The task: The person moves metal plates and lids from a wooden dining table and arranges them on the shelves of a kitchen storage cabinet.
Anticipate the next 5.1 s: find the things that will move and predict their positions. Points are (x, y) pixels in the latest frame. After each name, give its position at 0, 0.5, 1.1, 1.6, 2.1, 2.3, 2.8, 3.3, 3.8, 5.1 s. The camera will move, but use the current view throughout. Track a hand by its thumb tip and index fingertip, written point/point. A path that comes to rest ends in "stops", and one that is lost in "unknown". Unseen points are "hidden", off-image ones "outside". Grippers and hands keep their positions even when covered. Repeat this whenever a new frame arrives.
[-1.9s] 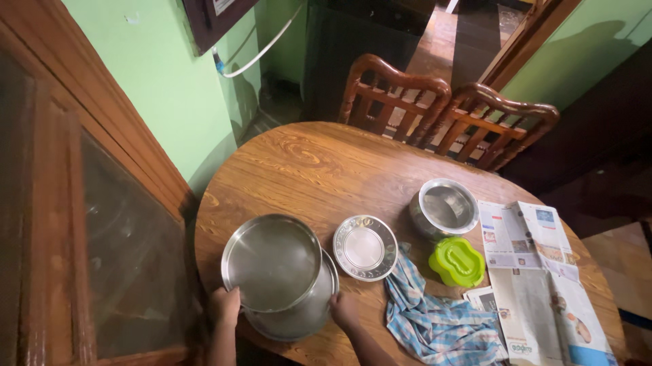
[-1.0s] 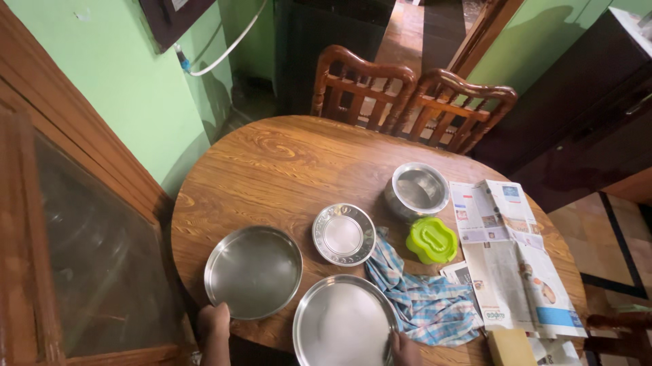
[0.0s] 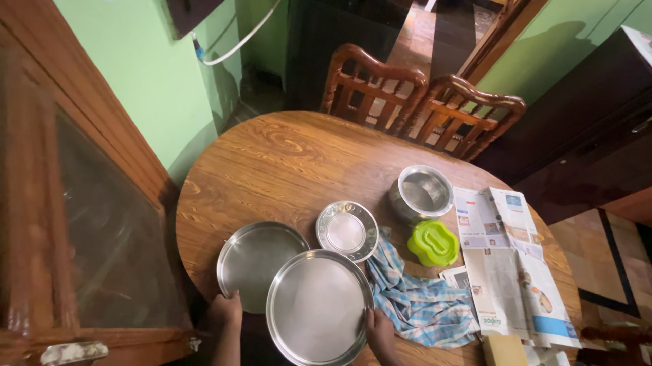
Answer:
large flat steel plate: (320, 308) (303, 314) (269, 361) outside outside outside outside outside outside outside
deep-rimmed steel plate: (260, 266) (275, 258) (275, 258) (275, 258) (275, 258) (275, 258) hidden hidden hidden hidden
left hand: (238, 290)/(228, 299) (246, 301)/(251, 304) outside outside outside outside outside outside unknown
right hand: (368, 306)/(368, 314) (353, 303)/(355, 313) (315, 331)/(319, 329) outside outside outside outside outside unknown

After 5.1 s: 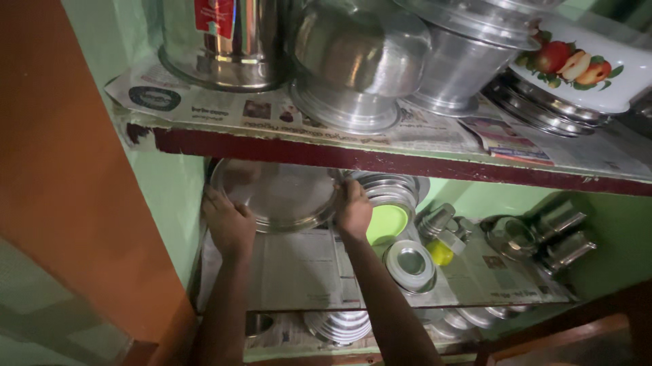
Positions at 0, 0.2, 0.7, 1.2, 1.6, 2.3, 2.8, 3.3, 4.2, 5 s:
left hand: (236, 204)/(202, 186) (235, 202)/(203, 185) (244, 202)/(208, 185) (253, 218)/(218, 204) (258, 222)/(222, 204) (278, 229)/(237, 202) (276, 242)/(243, 212) (306, 314)/(288, 284) outside outside
right hand: (338, 185)/(345, 180) (336, 184)/(345, 181) (336, 185)/(342, 178) (333, 185)/(342, 180) (332, 184)/(342, 178) (330, 192)/(344, 175) (325, 224)/(338, 207) (347, 303)/(362, 283) outside outside

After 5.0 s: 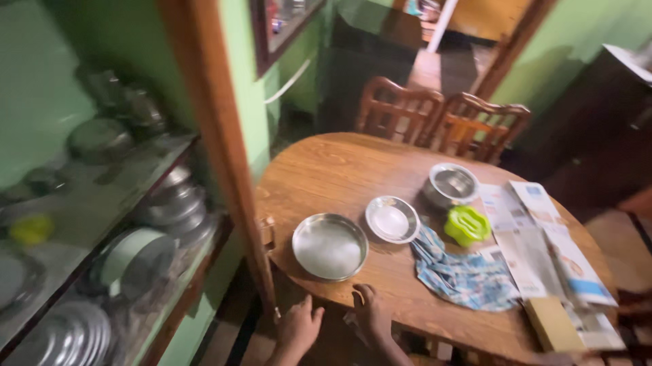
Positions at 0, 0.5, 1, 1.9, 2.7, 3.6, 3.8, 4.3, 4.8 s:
deep-rimmed steel plate: (330, 246) (325, 249) (326, 255) (332, 248) (347, 299) outside outside outside outside
left hand: (324, 309)/(311, 295) (309, 277)/(292, 267) (293, 264)/(284, 266) (296, 261)/(290, 262) (309, 304)/(301, 304) outside outside outside outside
right hand: (355, 295)/(357, 287) (364, 274)/(370, 271) (363, 255)/(367, 257) (373, 252)/(372, 253) (391, 285)/(394, 282) (258, 365)/(258, 354) outside outside outside

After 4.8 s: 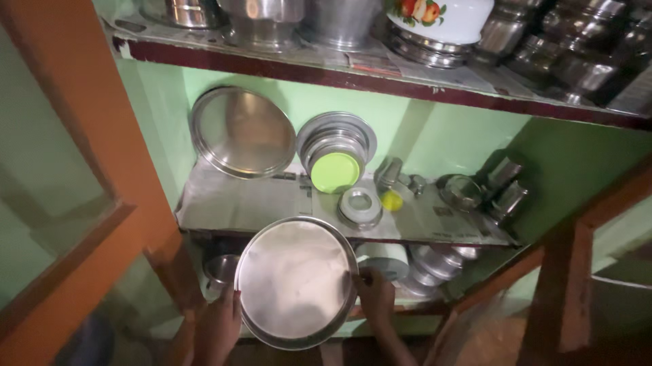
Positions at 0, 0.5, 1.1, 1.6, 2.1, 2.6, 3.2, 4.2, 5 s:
deep-rimmed steel plate: (296, 283) (270, 222) (261, 167) (254, 156) (248, 157) (247, 154) stops
left hand: (239, 295)/(234, 287) (198, 221)/(194, 210) (189, 155)/(186, 153) (196, 142)/(193, 144) (196, 135)/(188, 136) (196, 133)/(188, 131) (195, 139)/(185, 135) (204, 153)/(199, 155) (258, 213)/(256, 192)
right hand: (354, 277)/(360, 271) (315, 205)/(321, 203) (296, 151)/(301, 147) (289, 137)/(290, 137) (284, 136)/(288, 135) (286, 135)/(290, 134) (283, 136)/(287, 134) (283, 137)/(286, 134) (293, 194)/(301, 182)

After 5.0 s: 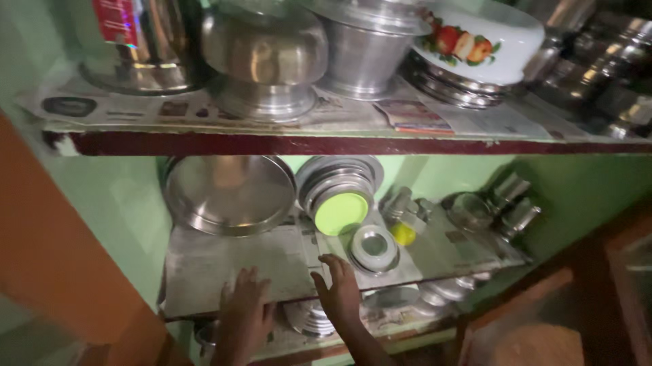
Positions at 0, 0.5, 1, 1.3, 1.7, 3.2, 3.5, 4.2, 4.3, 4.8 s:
left hand: (272, 304)/(266, 276) (352, 363)/(356, 323) outside outside outside outside outside outside outside outside
right hand: (315, 274)/(323, 258) (384, 335)/(397, 316) outside outside outside outside outside outside outside outside

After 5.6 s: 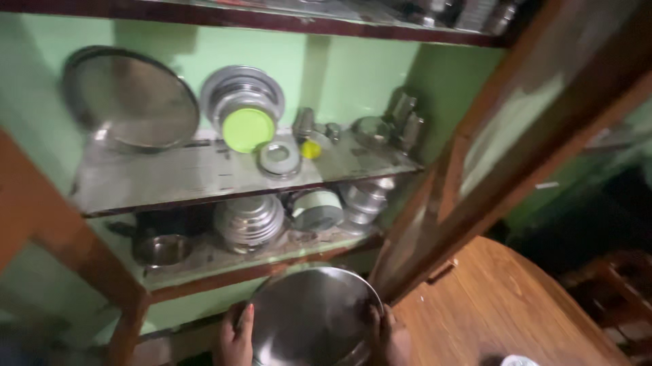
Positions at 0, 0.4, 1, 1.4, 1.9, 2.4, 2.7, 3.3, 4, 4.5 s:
deep-rimmed steel plate: (314, 320) (274, 310) (241, 287) (199, 255) (174, 213) (167, 172) (152, 145) (129, 111) (112, 92) (112, 89)
left hand: (249, 307)/(247, 300) (207, 315)/(212, 310) (164, 300)/(163, 292) (128, 264)/(116, 254) (102, 220)/(94, 204) (100, 183)/(95, 195) (90, 156)/(85, 178) (73, 131)/(67, 141) (71, 110)/(36, 92) (74, 106)/(31, 87)
right hand: (373, 311)/(377, 306) (331, 286)/(335, 288) (295, 255)/(299, 253) (255, 225)/(261, 225) (230, 185)/(235, 184) (220, 144)/(224, 140) (204, 117)/(209, 114) (181, 96)/(189, 92) (166, 91)/(174, 89) (166, 90)/(174, 88)

